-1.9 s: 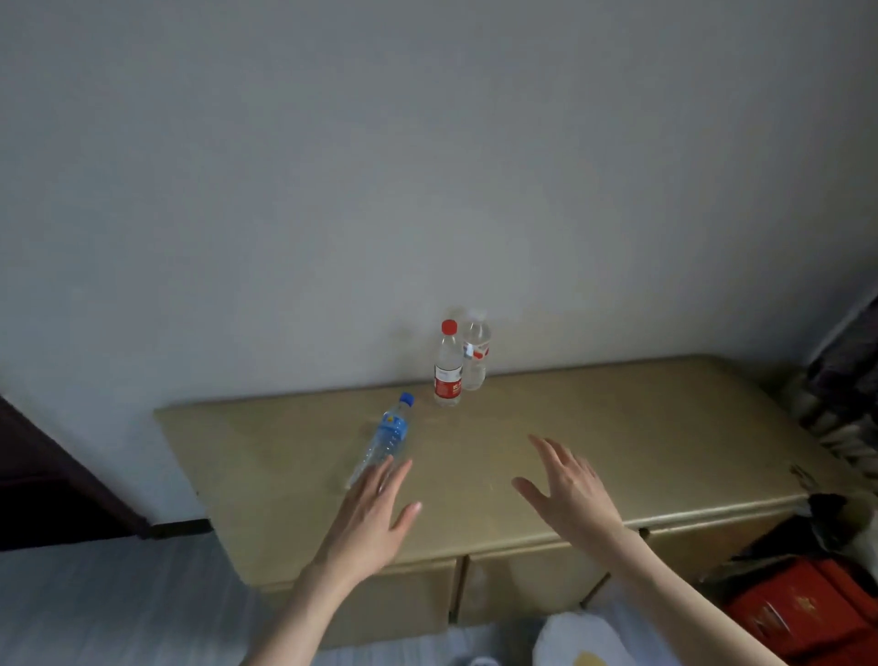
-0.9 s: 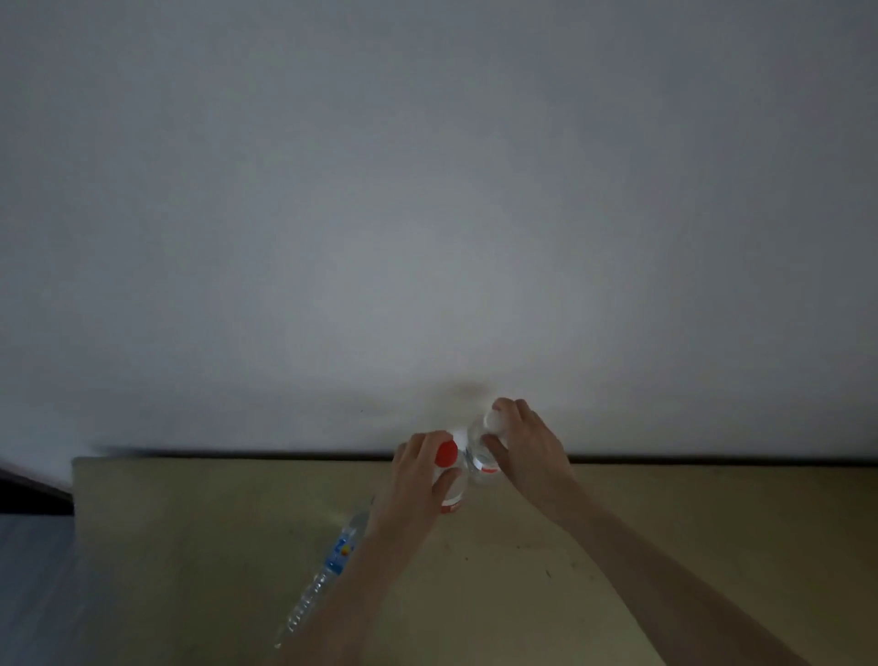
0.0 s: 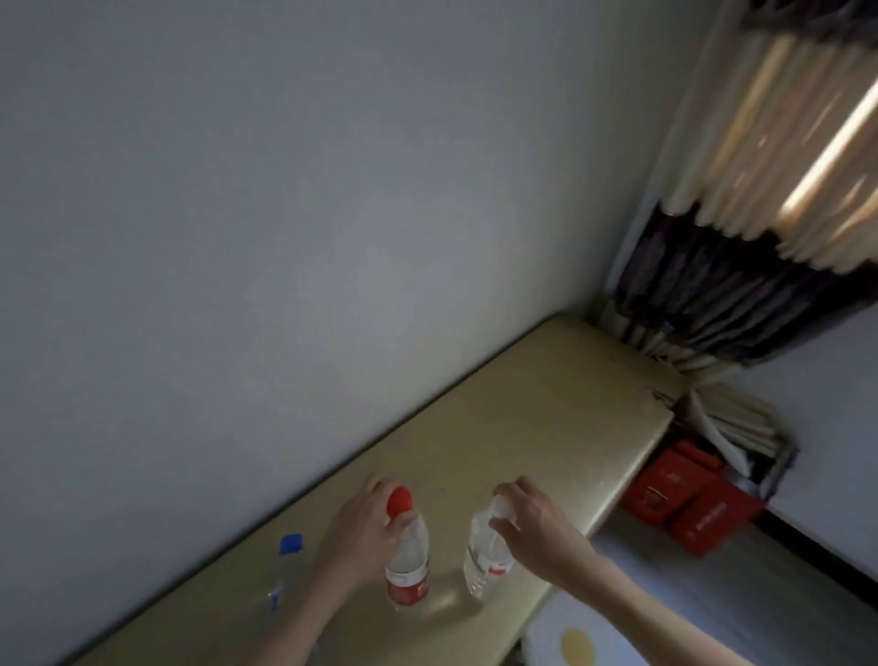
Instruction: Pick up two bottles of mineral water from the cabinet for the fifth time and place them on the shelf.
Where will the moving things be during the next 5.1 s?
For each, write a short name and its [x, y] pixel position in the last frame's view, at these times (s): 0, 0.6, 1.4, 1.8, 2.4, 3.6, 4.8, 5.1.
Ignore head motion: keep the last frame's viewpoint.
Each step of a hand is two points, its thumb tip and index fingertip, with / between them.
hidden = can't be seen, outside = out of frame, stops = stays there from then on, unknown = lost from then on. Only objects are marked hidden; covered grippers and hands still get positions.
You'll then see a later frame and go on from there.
red-capped water bottle: [406, 552] outside hidden hidden hidden hidden hidden hidden
white-capped water bottle: [488, 549] outside hidden hidden hidden hidden hidden hidden
left hand: [413, 500]/[403, 480] outside unknown
right hand: [489, 508]/[490, 489] outside unknown

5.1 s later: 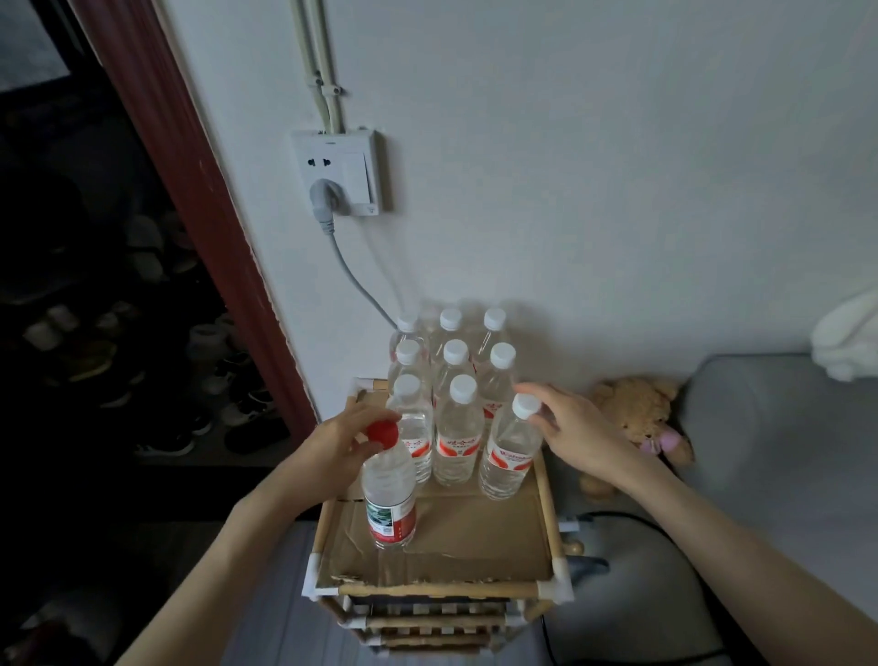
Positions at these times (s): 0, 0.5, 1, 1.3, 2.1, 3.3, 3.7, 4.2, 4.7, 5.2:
red-capped water bottle: [388, 492] [392, 491] [392, 484] [392, 489] [386, 486] [411, 481] [415, 473] stops
white-capped water bottle: [510, 449] [513, 447] [517, 448] [518, 448] [504, 437] stops
left hand: [384, 443]/[405, 413] [392, 442]/[411, 416] [403, 438]/[408, 409] [393, 444]/[415, 410] [382, 434]/[404, 413] [400, 438]/[424, 411] [423, 484]/[387, 424] [428, 511]/[395, 501] [429, 508]/[398, 500] [434, 512]/[395, 490]
right hand: [526, 413]/[513, 380] [523, 411]/[518, 386] [523, 413]/[528, 393] [523, 419]/[520, 395] [507, 403]/[506, 384] [492, 447]/[517, 396] [485, 464]/[506, 420] [490, 478]/[507, 445] stops

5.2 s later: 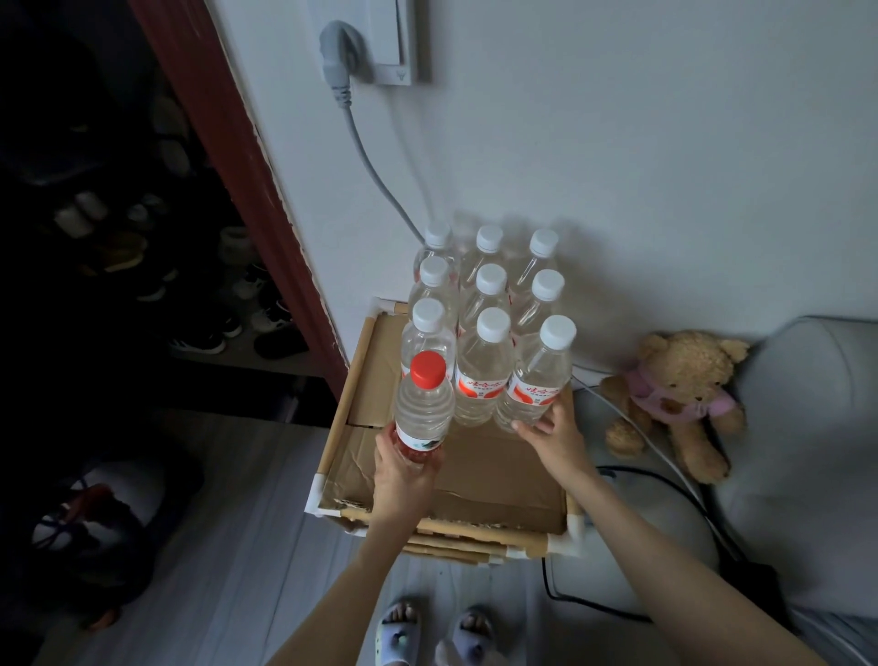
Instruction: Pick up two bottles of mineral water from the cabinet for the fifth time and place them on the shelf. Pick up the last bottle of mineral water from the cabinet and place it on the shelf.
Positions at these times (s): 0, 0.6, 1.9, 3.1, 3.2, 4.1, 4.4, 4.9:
left hand: [445, 452]/[406, 424] [440, 469]/[385, 431] unknown
right hand: [508, 423]/[531, 391] [501, 482]/[523, 431] unknown

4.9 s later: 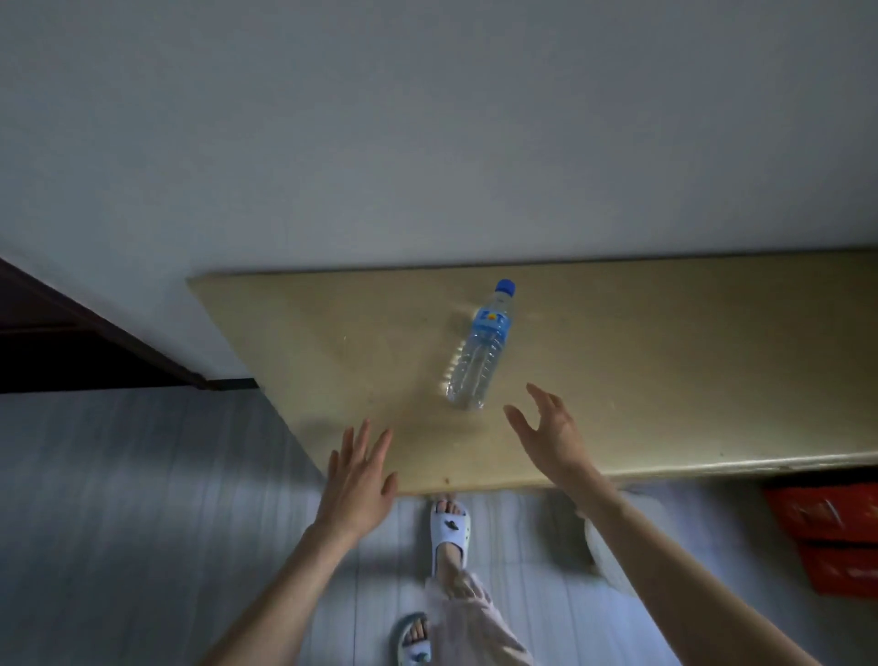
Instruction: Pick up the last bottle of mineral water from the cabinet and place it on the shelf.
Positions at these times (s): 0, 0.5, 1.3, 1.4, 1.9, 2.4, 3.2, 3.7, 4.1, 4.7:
blue-capped water bottle: [480, 347] [483, 345] [449, 331] [449, 336] [587, 452] outside hidden hidden hidden hidden
left hand: [394, 467]/[385, 420] [404, 420]/[383, 371] [394, 420]/[389, 370] [392, 421]/[390, 372] [448, 418]/[453, 376] outside unknown
right hand: [507, 411]/[528, 388] [482, 326]/[491, 341] [444, 320]/[451, 336] [443, 324]/[451, 342] [578, 450]/[578, 454] outside unknown

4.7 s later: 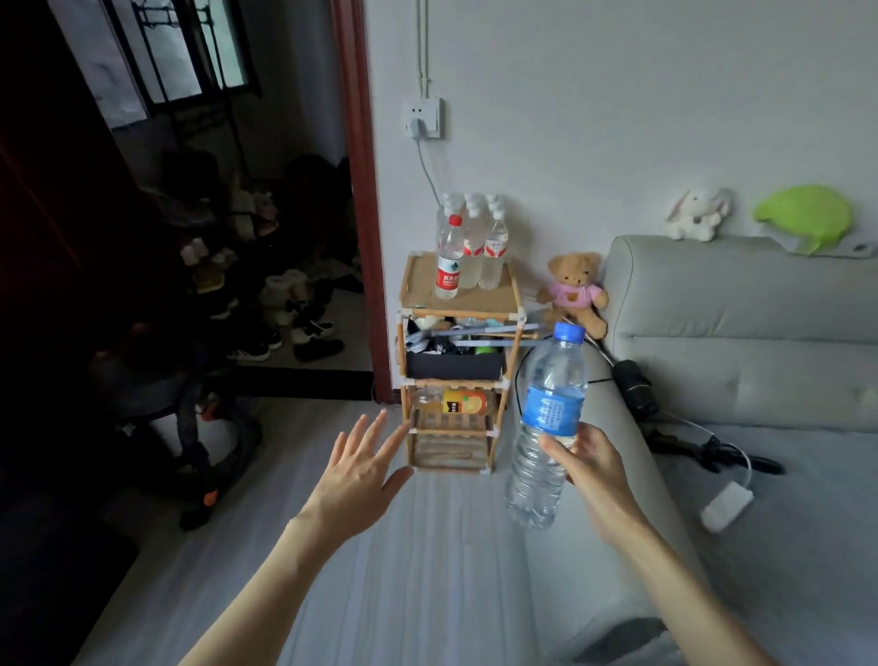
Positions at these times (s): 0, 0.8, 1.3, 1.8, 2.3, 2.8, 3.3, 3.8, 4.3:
blue-capped water bottle: [549, 427] [509, 269] [487, 258] [479, 262] stops
left hand: [418, 468]/[406, 412] [436, 309]/[430, 290] [434, 295]/[428, 304] [432, 301]/[425, 310] [435, 286]/[428, 294] stops
right hand: [535, 440]/[550, 428] [499, 271]/[513, 272] [477, 265]/[494, 260] [472, 279]/[485, 260] [465, 277]/[482, 265] [463, 276]/[482, 270] stops

